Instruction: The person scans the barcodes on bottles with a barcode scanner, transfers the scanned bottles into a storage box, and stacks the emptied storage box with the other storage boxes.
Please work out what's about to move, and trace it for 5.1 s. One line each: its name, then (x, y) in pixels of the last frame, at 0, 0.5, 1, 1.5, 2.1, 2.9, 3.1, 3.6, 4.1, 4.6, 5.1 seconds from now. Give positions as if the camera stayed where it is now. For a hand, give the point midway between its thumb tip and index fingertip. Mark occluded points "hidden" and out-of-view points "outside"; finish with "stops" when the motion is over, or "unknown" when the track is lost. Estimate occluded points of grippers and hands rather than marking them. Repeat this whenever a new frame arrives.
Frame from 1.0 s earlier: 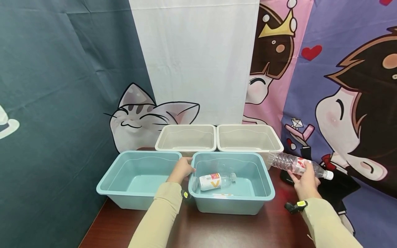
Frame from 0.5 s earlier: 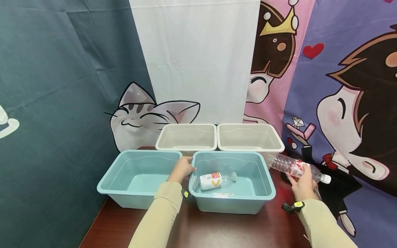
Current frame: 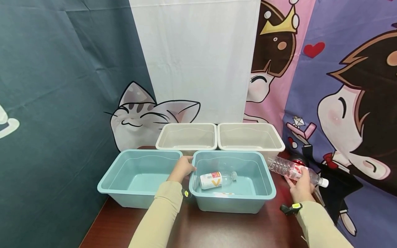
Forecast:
clear water bottle with red label: (297, 172) (294, 176) (293, 176) (296, 171) (298, 164) (298, 157) (296, 154) (291, 150) (284, 147) (275, 143) (264, 140)
left hand: (194, 164) (194, 164) (194, 164) (194, 164) (194, 164) (193, 164) (193, 164) (196, 160) (196, 159) (192, 166) (192, 172)
right hand: (305, 170) (303, 176) (304, 179) (305, 171) (307, 163) (311, 158) (307, 154) (299, 149) (292, 145) (282, 140) (271, 136)

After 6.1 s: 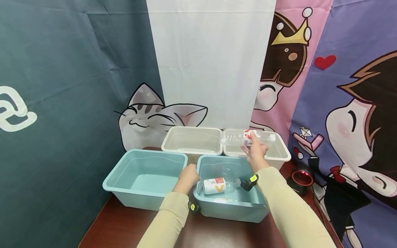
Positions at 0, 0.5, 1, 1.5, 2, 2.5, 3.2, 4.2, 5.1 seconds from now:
clear water bottle with red label: (248, 138) (235, 141) (226, 143) (221, 143) (200, 150) stops
right hand: (255, 137) (243, 139) (234, 141) (230, 142) (229, 143) (231, 143) (232, 146) (226, 169) (226, 181)

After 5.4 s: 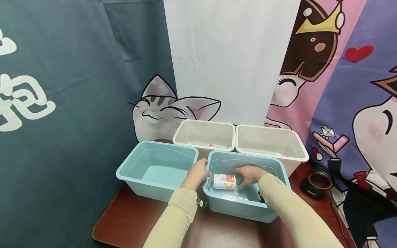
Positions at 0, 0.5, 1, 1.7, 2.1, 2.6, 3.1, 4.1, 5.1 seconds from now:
clear bottle with white and yellow label: (228, 182) (229, 181) (229, 181) (235, 175) (238, 172) (240, 169) (243, 168) (241, 166) (242, 157)
left hand: (209, 169) (209, 169) (209, 169) (209, 169) (210, 169) (215, 164) (224, 164) (229, 162) (228, 156)
right hand: (237, 181) (238, 184) (239, 184) (246, 180) (249, 176) (253, 171) (255, 168) (252, 158) (258, 154)

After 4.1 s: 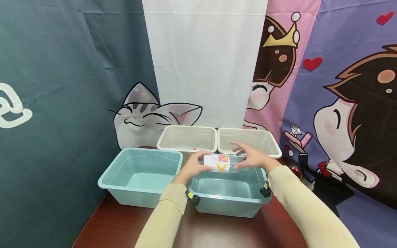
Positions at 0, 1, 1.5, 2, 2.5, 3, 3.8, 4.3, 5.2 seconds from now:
clear bottle with white and yellow label: (222, 163) (223, 155) (223, 155) (225, 156) (226, 154) (227, 153) (236, 148) (244, 144) (266, 141)
left hand: (211, 162) (210, 156) (211, 155) (212, 158) (213, 157) (214, 156) (205, 149) (196, 153) (193, 165)
right hand: (232, 156) (237, 152) (234, 154) (235, 154) (233, 153) (228, 154) (235, 148) (244, 144) (264, 140)

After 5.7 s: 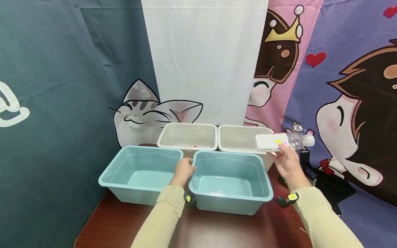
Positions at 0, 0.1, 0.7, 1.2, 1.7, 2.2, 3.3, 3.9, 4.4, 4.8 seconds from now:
clear bottle with white and yellow label: (281, 142) (285, 143) (298, 150) (305, 161) (305, 172) (304, 179) (302, 187) (304, 178) (307, 170) (300, 160)
right hand: (279, 141) (283, 141) (296, 148) (304, 159) (305, 170) (304, 177) (303, 183) (305, 176) (306, 167) (300, 157)

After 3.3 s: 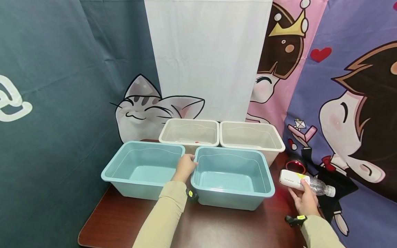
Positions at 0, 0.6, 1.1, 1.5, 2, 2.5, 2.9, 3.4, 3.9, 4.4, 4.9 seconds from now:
clear bottle with white and yellow label: (304, 183) (306, 174) (309, 167) (302, 157) (290, 147) (271, 141) (263, 140) (258, 141) (250, 141) (240, 142) hidden
right hand: (305, 180) (307, 173) (308, 164) (302, 154) (290, 143) (272, 137) (264, 138) (260, 138) (260, 141) (252, 140) (229, 157)

